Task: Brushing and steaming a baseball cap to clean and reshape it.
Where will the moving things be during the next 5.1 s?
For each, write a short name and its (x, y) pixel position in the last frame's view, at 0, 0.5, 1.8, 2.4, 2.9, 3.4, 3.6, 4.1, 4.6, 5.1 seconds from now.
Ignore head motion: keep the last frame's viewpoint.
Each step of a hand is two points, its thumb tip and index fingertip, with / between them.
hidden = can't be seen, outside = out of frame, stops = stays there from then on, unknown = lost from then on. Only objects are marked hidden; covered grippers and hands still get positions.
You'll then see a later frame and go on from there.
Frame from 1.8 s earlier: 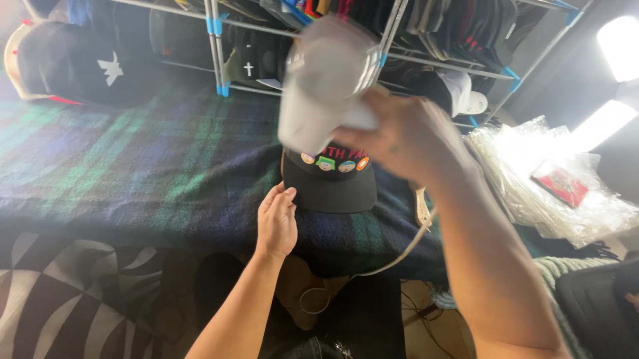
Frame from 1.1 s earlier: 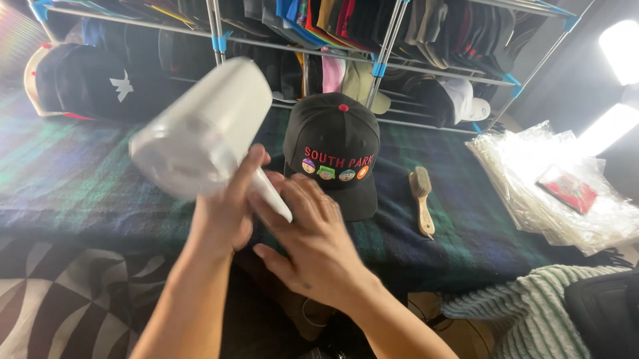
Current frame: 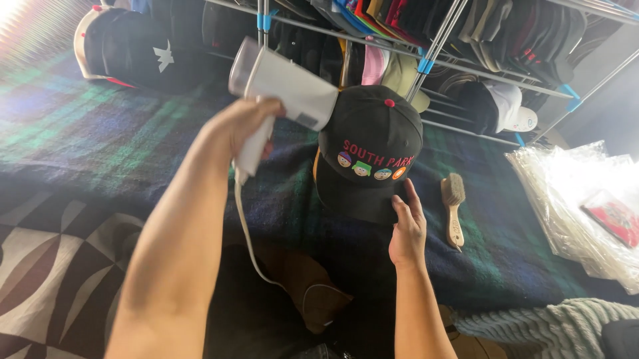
white handheld garment steamer: (280, 95) (275, 128) (537, 180) (503, 187) stops
wooden cleaning brush: (453, 206) (453, 206) (453, 206) (453, 206) (460, 211) (434, 222) (491, 210) (454, 214) (441, 179) (458, 173)
left hand: (284, 108)/(273, 119) (284, 142)/(271, 149) (316, 255)/(314, 234) (300, 253)/(302, 239) (337, 215)/(344, 210) (335, 216)/(345, 208) stops
right hand: (397, 199)/(410, 179) (397, 199)/(411, 180) (520, 208)/(531, 198) (494, 205)/(516, 203) (450, 226)/(459, 230) (455, 241)/(455, 231) (480, 237)/(482, 224) (456, 240)/(454, 229) (453, 210)/(461, 195) (458, 190)/(456, 187)

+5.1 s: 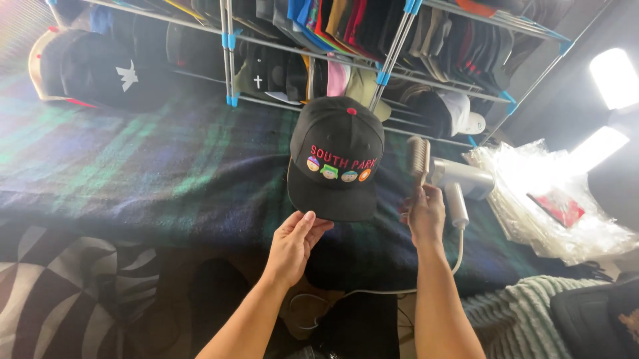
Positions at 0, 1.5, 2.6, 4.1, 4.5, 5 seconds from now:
black South Park baseball cap: (336, 157) (337, 152) (339, 146) (339, 179) (346, 189) (344, 198)
wooden cleaning brush: (418, 170) (411, 203) stops
left hand: (311, 214)/(319, 206) (292, 160)/(288, 157) (300, 145)/(292, 139) (286, 193)/(264, 146) (285, 196)/(276, 152) (282, 190)/(289, 151)
right hand: (422, 187)/(420, 184) (376, 170)/(369, 166) (380, 146)/(380, 151) (378, 207)/(389, 187) (405, 215)/(425, 141) (414, 231)/(389, 187)

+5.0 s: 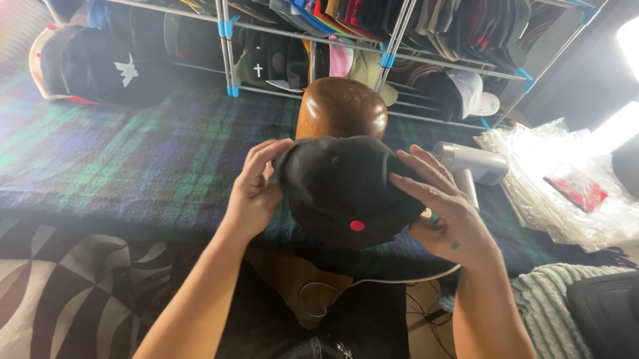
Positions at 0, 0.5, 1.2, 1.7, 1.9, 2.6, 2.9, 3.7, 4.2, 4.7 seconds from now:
black South Park baseball cap: (345, 190) (345, 211) (345, 249) (348, 219) (344, 219) (332, 218) (317, 215) (215, 156) (121, 85) (133, 60)
left hand: (282, 184)/(287, 144) (290, 218)/(325, 198) (294, 241)/(327, 255) (320, 190)/(352, 183) (303, 141)/(326, 134) (264, 172)/(272, 159) (255, 196)/(283, 187) (136, 161)/(161, 159) (48, 95)/(57, 94) (90, 85)/(97, 95)
right hand: (420, 223)/(392, 179) (415, 233)/(375, 207) (410, 257)/(358, 263) (407, 183)/(389, 165) (409, 179)/(392, 137) (388, 197)/(359, 189) (368, 189)/(343, 189) (267, 131)/(250, 154) (192, 112)/(197, 110) (181, 77)/(187, 76)

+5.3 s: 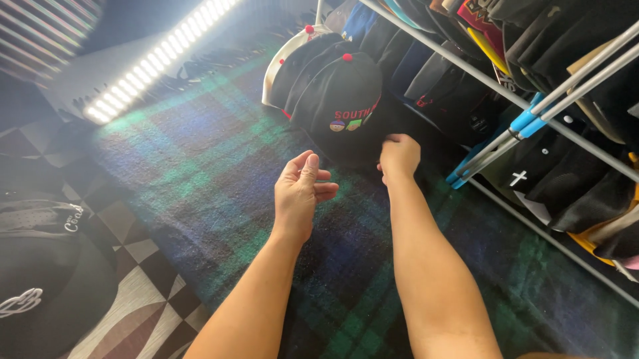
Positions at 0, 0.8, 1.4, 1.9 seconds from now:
right hand: (385, 142)/(389, 138) (332, 162)/(355, 140) (337, 159)/(349, 142) (341, 158)/(357, 145)

